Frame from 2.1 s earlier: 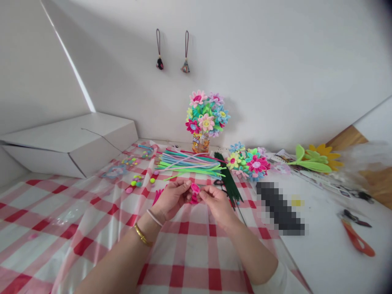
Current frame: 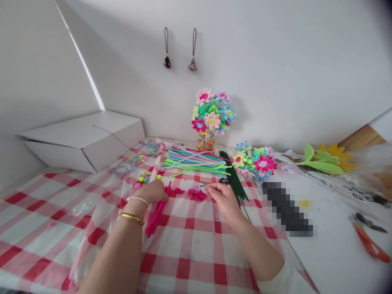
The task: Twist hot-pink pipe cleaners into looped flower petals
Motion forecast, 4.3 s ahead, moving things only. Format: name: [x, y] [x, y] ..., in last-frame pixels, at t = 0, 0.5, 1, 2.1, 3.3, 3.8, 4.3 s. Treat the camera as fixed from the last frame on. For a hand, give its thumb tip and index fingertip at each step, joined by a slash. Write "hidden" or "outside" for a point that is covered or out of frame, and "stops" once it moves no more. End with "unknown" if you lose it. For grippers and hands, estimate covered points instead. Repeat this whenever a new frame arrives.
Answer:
hot-pink pipe cleaner: [164, 198] [173, 181] [184, 184] [200, 205] [196, 187] stops
left hand: [167, 198]/[161, 196] [174, 182]/[172, 188] [187, 177]/[187, 181] [208, 197]/[206, 199] [193, 176]/[192, 183] [194, 176]/[196, 180] [193, 175]/[192, 182]
right hand: [209, 187]/[206, 188] [208, 191]/[205, 188] [207, 195]/[203, 189] [214, 182]/[214, 185] [202, 196]/[202, 198] [202, 198]/[202, 199] [204, 191]/[201, 193]

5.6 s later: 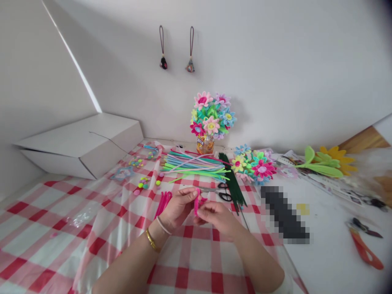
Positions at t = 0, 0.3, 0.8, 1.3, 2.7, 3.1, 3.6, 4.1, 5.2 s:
hot-pink pipe cleaner: [197, 205] [199, 209] [199, 208] [200, 205] [203, 203] [202, 201] [195, 211] [195, 212] [204, 201]
left hand: [198, 192]/[200, 196] [205, 201]/[207, 202] [204, 204]/[207, 205] [202, 198]/[206, 204] [202, 205]/[203, 208] [201, 202]/[201, 208] [200, 207]/[203, 210] [201, 207]/[203, 212] [203, 200]/[204, 202]
right hand: [199, 210]/[197, 216] [209, 200]/[206, 195] [210, 199]/[208, 198] [209, 199]/[205, 197] [211, 201]/[206, 199] [209, 202]/[212, 188] [207, 203]/[206, 188] [208, 203]/[206, 187] [210, 198]/[210, 190]

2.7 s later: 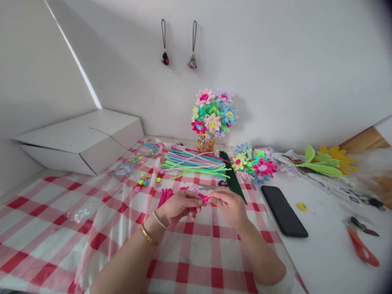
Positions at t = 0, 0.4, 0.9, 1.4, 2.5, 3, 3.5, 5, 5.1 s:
hot-pink pipe cleaner: [203, 200] [203, 198] [195, 208] [196, 209] [205, 198] [206, 196] [205, 190] [204, 197] [203, 197]
left hand: [203, 202]/[203, 205] [201, 199]/[202, 205] [201, 204]/[204, 207] [201, 204]/[204, 209] [203, 197]/[205, 199] [205, 197]/[209, 200] [206, 195]/[208, 195] [204, 194]/[205, 198] [203, 192]/[204, 194]
right hand: [212, 198]/[207, 196] [210, 199]/[213, 185] [208, 200]/[207, 185] [209, 200]/[207, 184] [210, 196]/[211, 187] [210, 196]/[210, 191] [211, 193]/[214, 186] [212, 195]/[212, 194] [209, 196]/[208, 194]

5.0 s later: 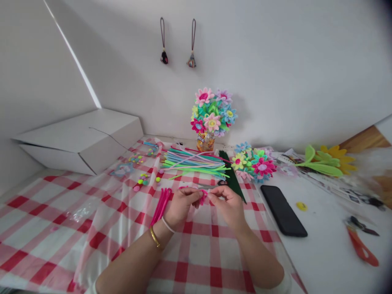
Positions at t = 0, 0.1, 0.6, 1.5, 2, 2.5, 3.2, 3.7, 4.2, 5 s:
left hand: [203, 193]/[204, 197] [202, 191]/[203, 194] [206, 195]/[206, 193] [205, 202]/[204, 208] [204, 201]/[204, 205] [202, 200]/[205, 202] [203, 198]/[204, 201] [204, 203]/[208, 203] [206, 200]/[207, 202] [206, 198]/[207, 200]
right hand: [211, 194]/[211, 193] [208, 195]/[207, 194] [207, 195]/[205, 197] [206, 202]/[202, 205] [207, 202]/[199, 200] [207, 204]/[199, 198] [208, 203]/[205, 207] [207, 199]/[209, 208] [209, 198]/[211, 206] [209, 193]/[210, 203]

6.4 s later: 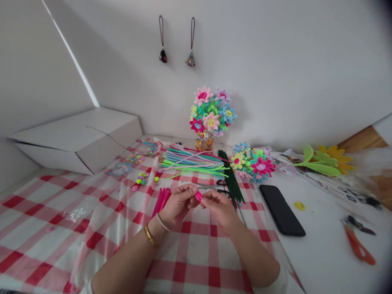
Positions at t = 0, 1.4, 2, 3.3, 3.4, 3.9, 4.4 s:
hot-pink pipe cleaner: [198, 196] [200, 199] [202, 203] [201, 194] stops
left hand: [197, 187]/[197, 195] [203, 197]/[201, 196] [203, 200]/[203, 200] [203, 198]/[203, 195] [203, 198]/[203, 194] [198, 192]/[200, 195] [200, 190]/[200, 191]

